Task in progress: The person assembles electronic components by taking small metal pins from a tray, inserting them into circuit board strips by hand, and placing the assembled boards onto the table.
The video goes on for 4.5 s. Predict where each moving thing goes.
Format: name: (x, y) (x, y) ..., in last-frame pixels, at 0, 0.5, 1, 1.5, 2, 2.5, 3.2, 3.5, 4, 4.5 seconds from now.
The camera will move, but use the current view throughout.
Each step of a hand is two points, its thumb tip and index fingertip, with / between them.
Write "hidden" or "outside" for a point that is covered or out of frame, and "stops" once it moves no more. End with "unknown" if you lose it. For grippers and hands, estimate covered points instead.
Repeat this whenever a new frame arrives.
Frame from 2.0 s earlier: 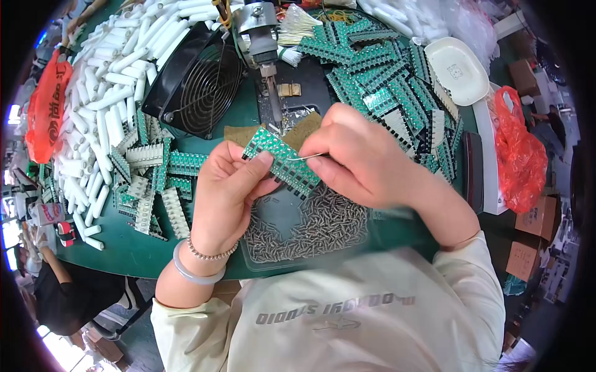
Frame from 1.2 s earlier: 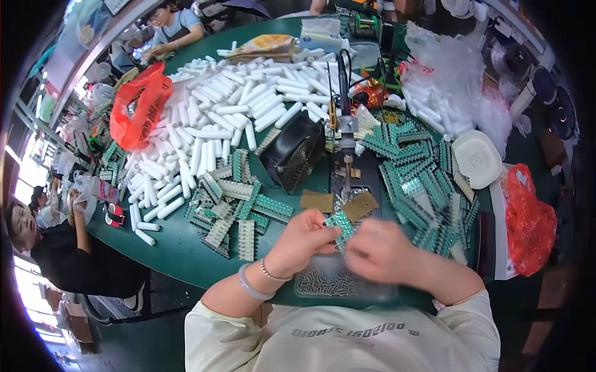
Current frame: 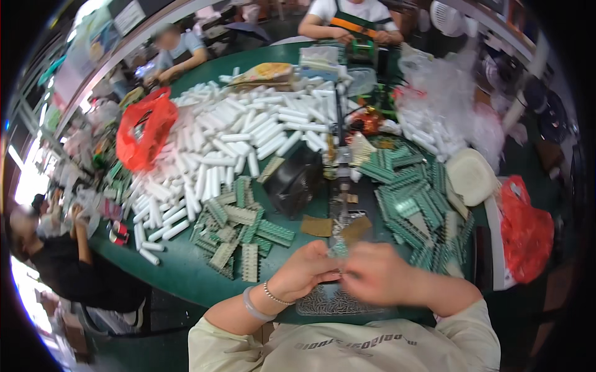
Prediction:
left hand: (339, 262)/(331, 260) (329, 261)/(324, 257) (331, 263)/(324, 259) (333, 260)/(328, 258) (333, 260)/(326, 260) (331, 260)/(327, 260) (333, 259)/(327, 260) (333, 261)/(328, 262) (332, 258)/(323, 258) (331, 245)/(322, 245)
right hand: (347, 276)/(349, 272) (342, 277)/(344, 274) (343, 278)/(344, 275) (344, 277)/(345, 275) (344, 277)/(347, 273) (344, 277)/(345, 273) (346, 277)/(347, 273) (348, 278)/(350, 274) (356, 278)/(356, 275) (361, 245)/(364, 238)

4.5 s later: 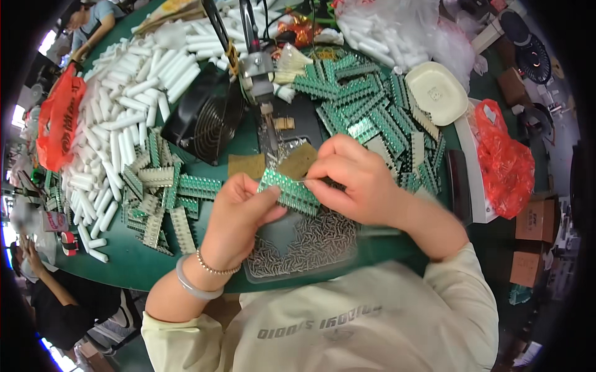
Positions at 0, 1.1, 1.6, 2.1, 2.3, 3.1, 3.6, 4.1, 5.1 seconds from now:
green circuit board strip: (291, 193) (283, 173) (281, 169) (280, 169) (280, 169) (236, 184) (236, 220) (250, 255) (300, 227)
thin silver solder wire: (307, 180) (292, 169) (289, 166) (288, 166) (288, 166) (294, 195) (298, 213) (305, 259) (306, 209)
left hand: (275, 189)/(264, 191) (267, 171)/(259, 176) (266, 168)/(259, 172) unknown
right hand: (315, 186)/(317, 177) (302, 176)/(302, 168) (302, 171)/(303, 165) unknown

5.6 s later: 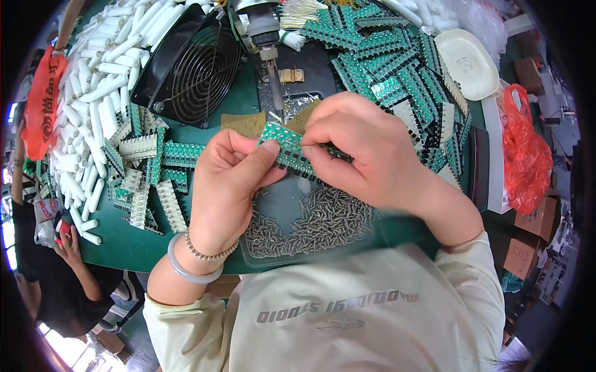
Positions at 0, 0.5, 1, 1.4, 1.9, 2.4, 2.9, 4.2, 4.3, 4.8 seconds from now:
green circuit board strip: (296, 153) (294, 141) (295, 136) (294, 134) (297, 140) (208, 173) (193, 165) (232, 234) (242, 238) (258, 241)
thin silver solder wire: (303, 146) (298, 133) (299, 129) (297, 127) (301, 130) hidden hidden (303, 226) (305, 240) (317, 234)
left hand: (269, 144)/(261, 150) (269, 134)/(264, 137) (271, 128)/(262, 134) (269, 128)/(261, 134) (273, 128)/(262, 134) (162, 169)/(158, 172) (147, 182)/(155, 157) (230, 193)/(262, 181) (238, 195)/(272, 185) (258, 205)/(282, 190)
right hand: (315, 150)/(316, 140) (317, 143)/(313, 133) (319, 135)/(316, 127) (318, 135)/(314, 126) (317, 133)/(316, 126) (322, 182)/(319, 173) (310, 191)/(303, 181) (296, 206)/(295, 202) (292, 212)/(291, 212) (294, 209)/(301, 209)

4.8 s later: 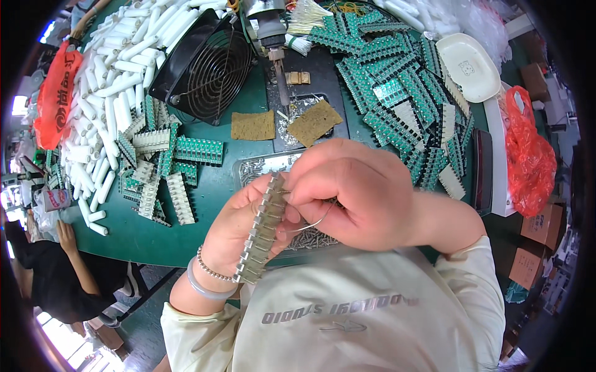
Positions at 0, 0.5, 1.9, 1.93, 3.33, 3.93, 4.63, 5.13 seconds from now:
green circuit board strip: (261, 229) (317, 246) (293, 178) (292, 174) (298, 141) (300, 132) (299, 130) (307, 145)
thin silver solder wire: (317, 220) (330, 199) hidden hidden (302, 138) (302, 126) (300, 123) (345, 129)
left hand: (263, 194)/(286, 181) (284, 211)/(284, 201) (271, 177)/(267, 175) (271, 175)/(268, 174) (281, 139)/(278, 140) (276, 127)/(276, 128) (274, 124)/(274, 125) (272, 133)/(269, 135)
right hand: (297, 197)/(302, 195) (316, 212)/(323, 203) (325, 187)/(322, 180) (324, 189)/(319, 181) (317, 148)/(317, 138) (317, 137)/(315, 125) (316, 131)/(311, 122) (336, 138)/(339, 128)

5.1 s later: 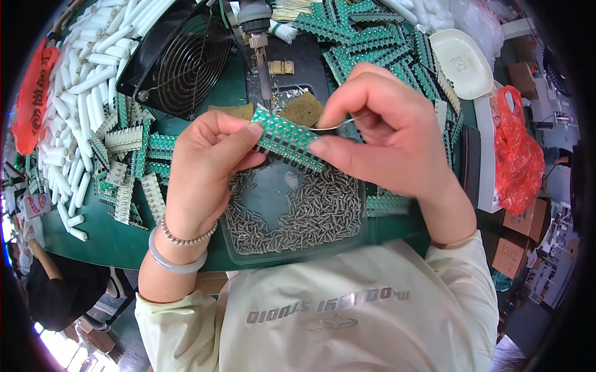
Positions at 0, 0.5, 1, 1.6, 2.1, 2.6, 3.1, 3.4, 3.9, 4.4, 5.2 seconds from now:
green circuit board strip: (291, 140) (189, 154) (181, 173) (234, 245) (241, 242) (302, 216) (297, 166) (298, 159) (300, 155) (299, 150) (301, 150)
thin silver solder wire: (335, 126) hidden hidden (289, 231) (293, 236) (322, 196) (314, 143) (288, 135) (284, 125) (283, 122) (286, 117)
left hand: (252, 127)/(248, 129) (139, 155)/(142, 153) (136, 161)/(140, 144) (220, 204)/(249, 180) (247, 217)/(263, 195) (255, 194)/(258, 184) (261, 145)/(261, 143) (264, 136)/(264, 134) (265, 127)/(262, 125) stops
right hand: (324, 135)/(329, 124) (309, 173)/(306, 166) (306, 173)/(307, 168) (288, 194)/(263, 188) (277, 208)/(290, 208) (301, 178)/(303, 172) (321, 155)/(316, 142) (302, 143)/(301, 131) (303, 132)/(301, 122) (303, 127)/(299, 117) (306, 125)/(305, 116)

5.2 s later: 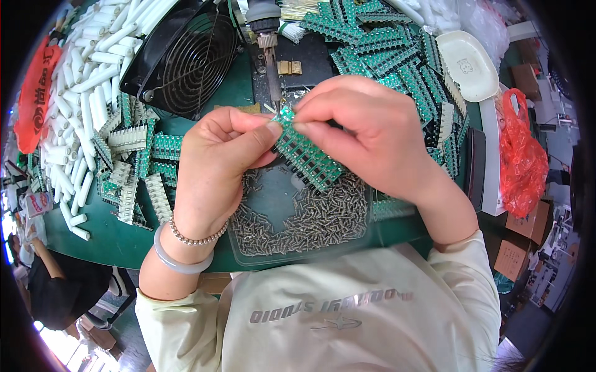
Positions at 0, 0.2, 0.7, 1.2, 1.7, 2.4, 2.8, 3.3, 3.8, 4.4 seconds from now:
green circuit board strip: (307, 152) (303, 156) (87, 160) (106, 146) stops
green circuit board strip: hidden hidden (416, 85) (389, 87) (155, 181) (177, 252) (173, 169) (201, 141) (197, 135) (212, 150)
thin silver solder wire: (293, 120) (406, 93) hidden hidden hidden hidden (309, 202) hidden hidden (290, 216)
left hand: (270, 128)/(266, 126) (269, 140)/(262, 138) (61, 178)/(61, 164) (212, 262)/(212, 197) (167, 193)/(166, 176) (153, 260)/(151, 237) (156, 188)/(159, 154) (193, 166)/(190, 135) (208, 171)/(202, 138) (215, 181)/(216, 153)
right hand: (313, 127)/(312, 119) (386, 88)/(392, 74) (421, 110)/(432, 101) (413, 145)/(417, 138) (309, 187)/(303, 181) (287, 228)/(273, 219) (315, 188)/(306, 181) (289, 202)/(289, 194) (288, 201)/(293, 191) (278, 192)/(277, 186)

